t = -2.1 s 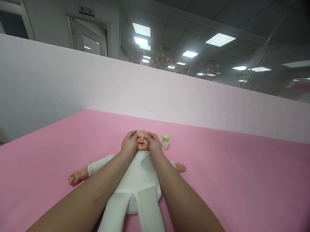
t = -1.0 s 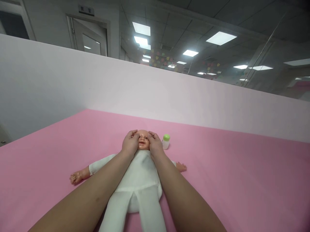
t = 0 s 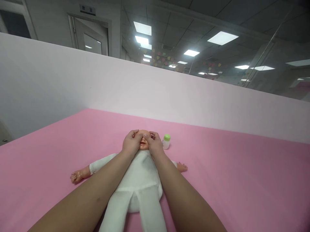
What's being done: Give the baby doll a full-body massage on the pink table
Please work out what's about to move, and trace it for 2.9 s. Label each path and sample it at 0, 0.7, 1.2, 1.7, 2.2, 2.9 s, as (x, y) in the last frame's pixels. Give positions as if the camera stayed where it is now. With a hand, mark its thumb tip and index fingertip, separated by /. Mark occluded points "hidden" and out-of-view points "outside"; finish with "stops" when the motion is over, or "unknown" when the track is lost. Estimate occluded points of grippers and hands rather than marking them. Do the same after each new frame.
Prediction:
left hand: (142, 134)/(139, 131) (142, 135)/(139, 129) (142, 140)/(137, 130) (142, 140)/(136, 130) (137, 137)/(135, 131) (142, 141)/(135, 131)
right hand: (146, 134)/(149, 132) (147, 135)/(150, 130) (142, 143)/(153, 131) (143, 141)/(150, 132) (148, 139)/(149, 133) (143, 142)/(149, 132)

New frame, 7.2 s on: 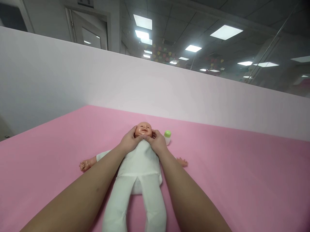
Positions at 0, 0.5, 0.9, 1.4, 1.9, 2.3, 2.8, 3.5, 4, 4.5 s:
left hand: (145, 135)/(138, 126) (141, 133)/(136, 125) (139, 130)/(137, 126) (143, 134)/(137, 125) (141, 133)/(136, 125) (139, 130)/(137, 126) (144, 135)/(137, 126) (141, 133)/(137, 125) (137, 129)/(137, 127) (135, 128)/(135, 124)
right hand: (144, 136)/(149, 130) (147, 135)/(149, 130) (150, 133)/(149, 129) (143, 137)/(149, 130) (147, 135)/(149, 130) (148, 133)/(149, 129) (143, 136)/(150, 130) (147, 135)/(149, 130) (151, 132)/(149, 131) (154, 134)/(153, 132)

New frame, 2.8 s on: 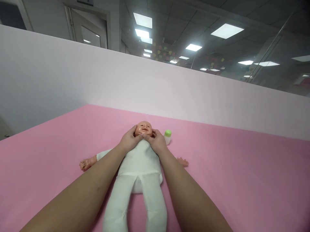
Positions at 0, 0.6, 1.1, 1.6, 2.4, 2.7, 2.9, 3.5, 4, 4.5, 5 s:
left hand: (144, 134)/(137, 125) (142, 133)/(137, 125) (137, 128)/(137, 126) (135, 127)/(135, 124) (167, 125)/(165, 130) (163, 128)/(164, 132) (147, 137)/(152, 139) (112, 133)/(130, 136) (103, 131)/(123, 130) (109, 132)/(127, 133) (105, 131)/(123, 130)
right hand: (144, 135)/(150, 130) (147, 134)/(149, 129) (151, 131)/(150, 130) (154, 133)/(154, 131) (162, 141)/(165, 129) (163, 141)/(165, 130) (164, 140)/(165, 129) (104, 182)/(112, 147) (89, 202)/(100, 154) (103, 186)/(115, 145) (74, 219)/(100, 151)

